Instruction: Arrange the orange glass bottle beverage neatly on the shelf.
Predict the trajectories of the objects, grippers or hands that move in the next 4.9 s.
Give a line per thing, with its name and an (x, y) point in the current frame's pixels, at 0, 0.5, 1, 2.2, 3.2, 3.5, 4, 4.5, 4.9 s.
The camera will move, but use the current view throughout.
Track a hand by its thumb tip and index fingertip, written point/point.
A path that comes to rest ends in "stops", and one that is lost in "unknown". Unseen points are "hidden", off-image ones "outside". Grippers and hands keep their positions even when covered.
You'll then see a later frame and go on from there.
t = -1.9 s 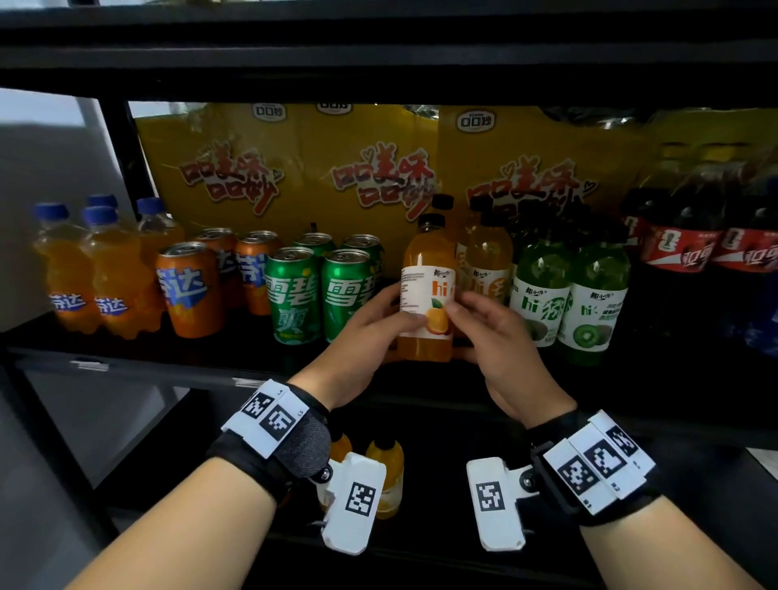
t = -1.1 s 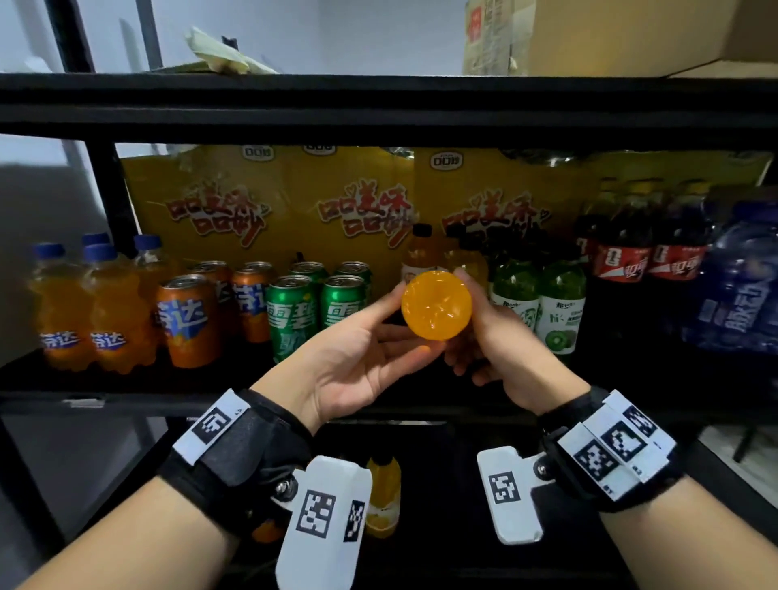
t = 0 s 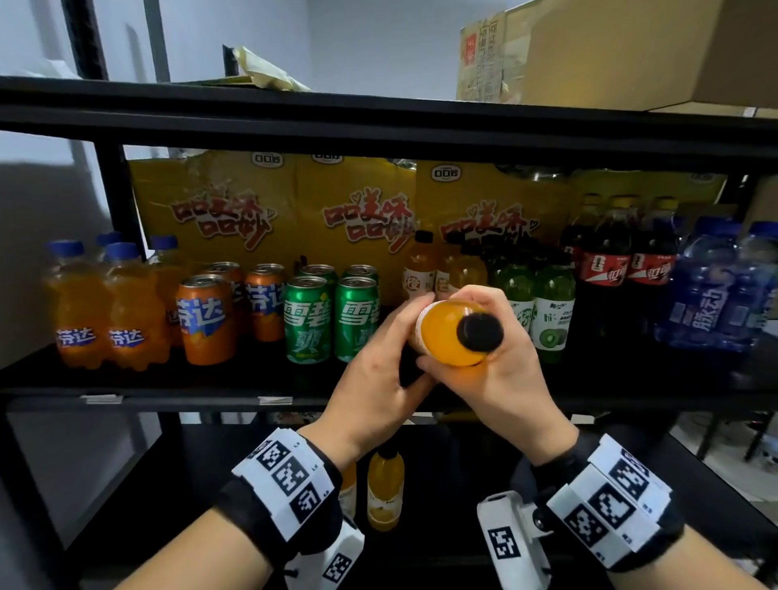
orange juice bottle with black cap: (452, 332) (461, 306) (479, 292) (462, 285) stops
orange juice bottle with black cap: (421, 271) (421, 271) (421, 271) (422, 276) (407, 286) (420, 304) (422, 304) (426, 299) (421, 304)
left hand: (441, 367)/(432, 297) (470, 353)/(447, 311) (457, 355)/(436, 325) (448, 363)/(424, 351) (434, 329)/(410, 296) (420, 336)/(424, 310) (423, 334)/(413, 306) (422, 330)/(414, 290) (420, 329)/(413, 288)
right hand: (420, 362)/(449, 305) (439, 273)/(447, 256) (457, 253)/(447, 242) (420, 247)/(424, 245) (405, 300)/(424, 276) (427, 311)/(425, 299) (436, 325)/(440, 305) stops

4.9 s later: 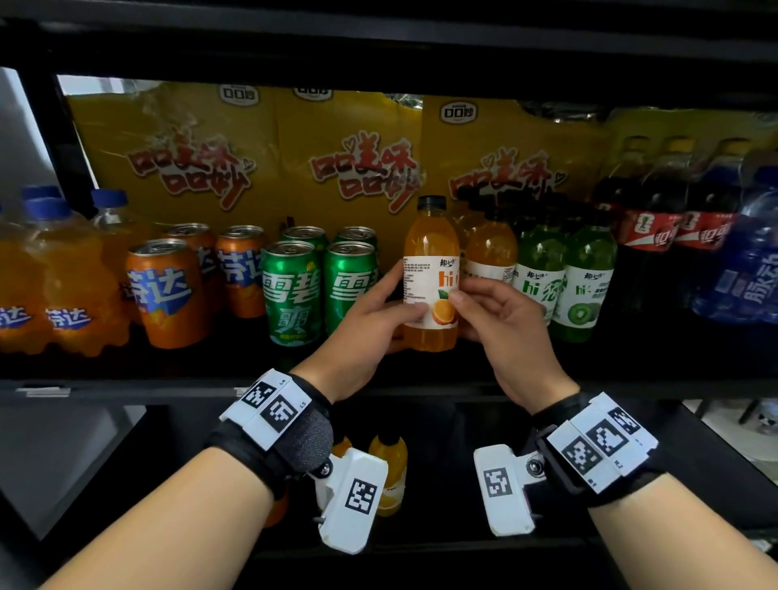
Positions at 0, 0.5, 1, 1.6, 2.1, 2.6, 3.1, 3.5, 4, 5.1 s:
left hand: (427, 305)/(420, 255) (425, 307)/(420, 252) (440, 307)/(430, 282) (437, 316)/(436, 288) (439, 313)/(433, 281) (434, 317)/(438, 286) (434, 317)/(428, 279) (445, 320)/(436, 283) (452, 322)/(427, 288) (416, 203)/(442, 268)
right hand: (452, 296)/(455, 280) (450, 300)/(457, 274) (449, 303)/(451, 272) (450, 300)/(450, 272) (459, 288)/(450, 272) (453, 296)/(449, 275) (453, 297)/(458, 264) (456, 294)/(449, 269) (455, 297)/(448, 274) (448, 210)/(439, 287)

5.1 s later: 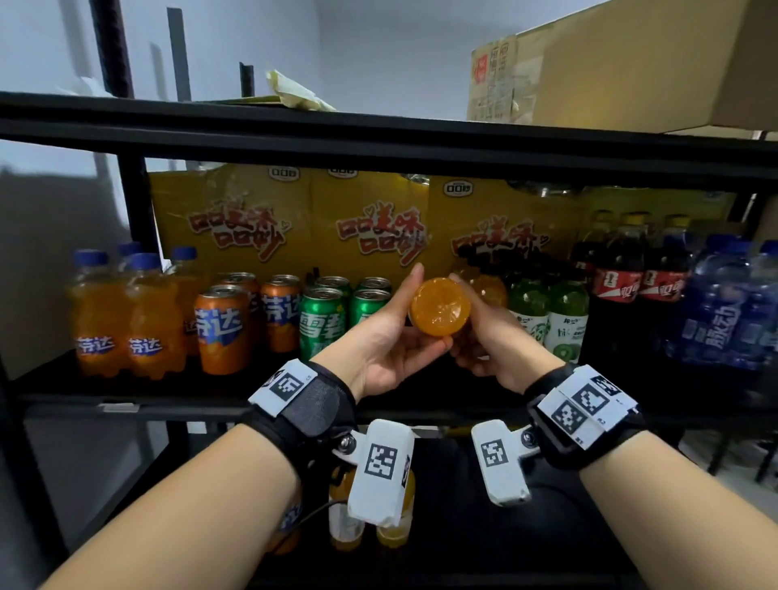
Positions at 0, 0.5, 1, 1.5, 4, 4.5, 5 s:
orange juice bottle with black cap: (440, 307) (422, 295) (444, 309) (441, 297) (419, 285) stops
yellow-orange mango juice bottle: hidden hidden hidden hidden hidden (457, 244) (476, 214)
left hand: (427, 263)/(446, 312) (448, 341)/(429, 290) (445, 336)/(424, 282) (455, 327)/(438, 283) (455, 369)/(442, 356) (456, 369)/(442, 354) (458, 354)/(449, 327)
right hand: (450, 268)/(444, 327) (418, 327)/(434, 270) (437, 340)/(448, 278) (431, 257)/(434, 243) unknown

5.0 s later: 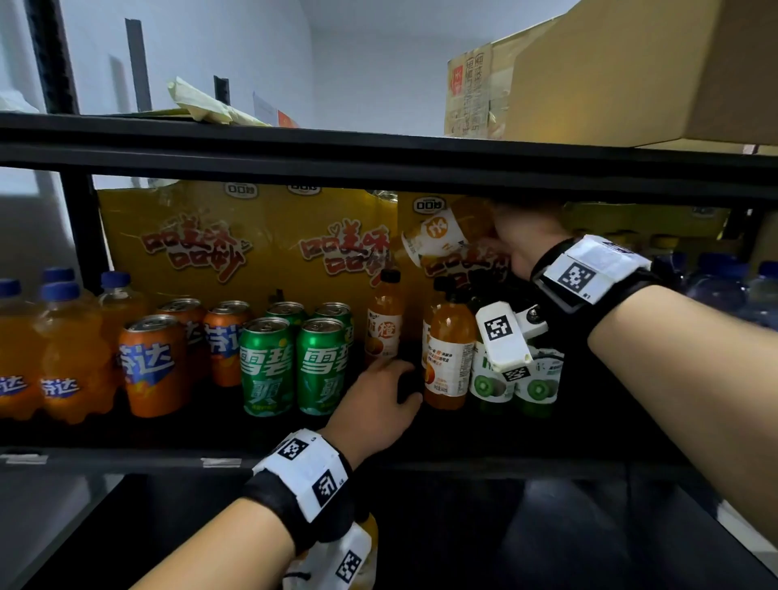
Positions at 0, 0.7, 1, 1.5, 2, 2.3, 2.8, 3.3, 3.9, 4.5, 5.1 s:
yellow-orange mango juice bottle: (442, 235) (405, 336) (397, 349) (400, 355) (397, 354) (393, 356) (395, 358) (400, 359) (402, 354) (401, 354) (395, 358)
left hand: (421, 391)/(415, 359) (409, 373)/(413, 365) (409, 391)/(393, 365) (393, 385)/(397, 364) (390, 381)/(386, 369) (381, 374)/(390, 356) (378, 373)/(382, 360) (380, 378)/(393, 358) (383, 380)/(386, 349) (385, 387)/(384, 356) (402, 393)/(380, 361)
right hand: (482, 206)/(479, 217) (422, 264)/(434, 258) (393, 369)/(413, 346) (406, 381)/(408, 354) (409, 381)/(413, 353) (407, 384)/(412, 359) (409, 383)/(416, 360) (415, 378)/(419, 358) (417, 375)/(419, 356) (417, 376)/(417, 355) (421, 367)/(412, 359)

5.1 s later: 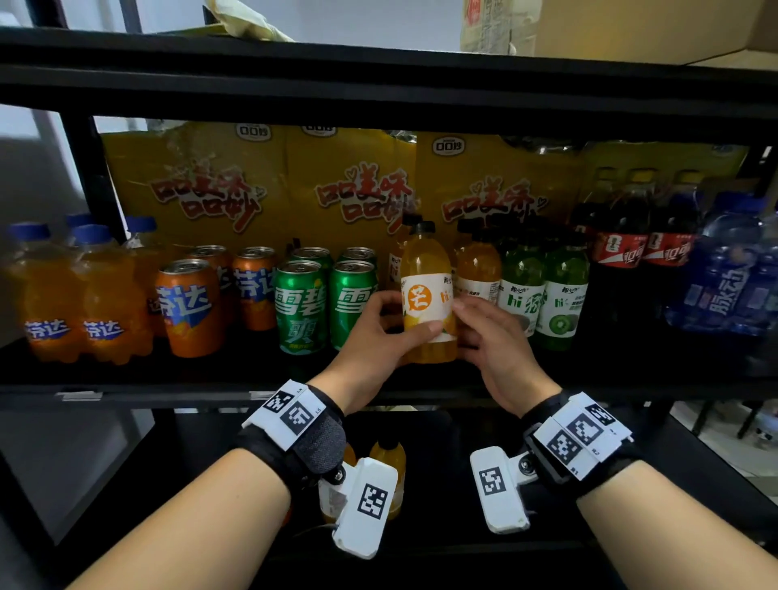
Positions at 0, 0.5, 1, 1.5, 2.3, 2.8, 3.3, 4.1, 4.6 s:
orange juice bottle with black cap: (478, 275) (478, 275) (478, 275) (478, 275) (478, 275) (478, 275) (475, 293) (448, 289) (458, 279)
orange juice bottle with black cap: (400, 252) (400, 252) (400, 252) (400, 252) (400, 252) (400, 252) (400, 252) (400, 252) (418, 240)
yellow-orange mango juice bottle: (428, 294) (429, 300) (414, 307) (431, 298) (422, 305) (422, 295) (418, 282) (399, 291) (399, 285)
left hand: (438, 325)/(411, 299) (413, 297)/(427, 303) (402, 268)/(415, 311) (438, 338)/(423, 276) (441, 342)/(429, 296) (436, 330)/(412, 291) (433, 316)/(382, 257) (416, 239)/(417, 228) (415, 195)/(411, 198)
right hand: (454, 303)/(443, 296) (447, 271)/(436, 290) (440, 272)/(427, 338) (411, 327)/(428, 278) (405, 270)/(416, 252) (415, 240)/(413, 221) (465, 236)/(455, 226) (428, 237)/(420, 224) (460, 226)/(460, 229)

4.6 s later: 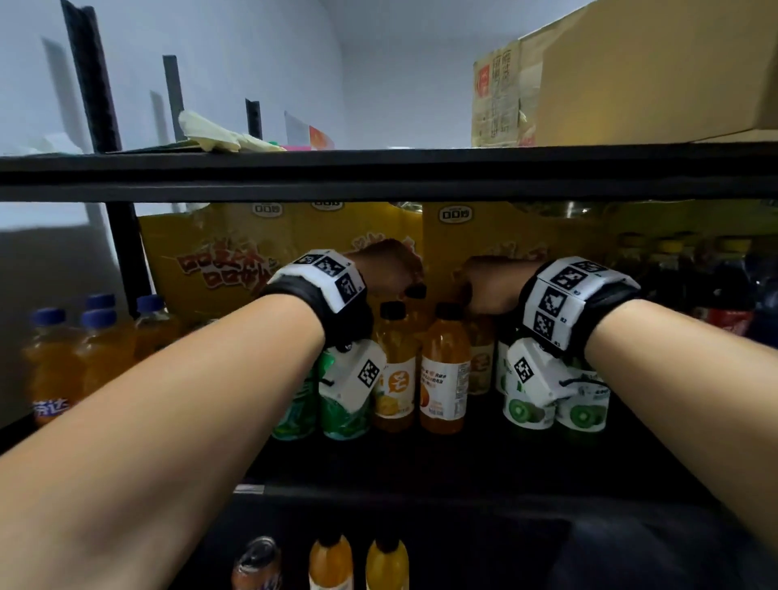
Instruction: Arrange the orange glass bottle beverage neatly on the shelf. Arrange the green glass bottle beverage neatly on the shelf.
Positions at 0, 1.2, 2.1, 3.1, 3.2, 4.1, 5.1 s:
orange juice bottle with black cap: (480, 350) (429, 326) (434, 312) stops
green kiwi juice bottle: (526, 392) (526, 392) (526, 392) (552, 378) (553, 383) (544, 396) (565, 405)
left hand: (414, 269)/(414, 270) (410, 278)/(405, 289) (509, 387)/(504, 371) (552, 398)/(517, 363) (547, 394)/(513, 355) (516, 392)/(512, 365) (526, 400)/(519, 377)
right hand: (464, 300)/(466, 301) (416, 288)/(423, 293) (555, 381)/(555, 376) (554, 412)/(566, 379) (554, 408)/(564, 380) (534, 418)/(537, 382) (542, 424)/(537, 384)

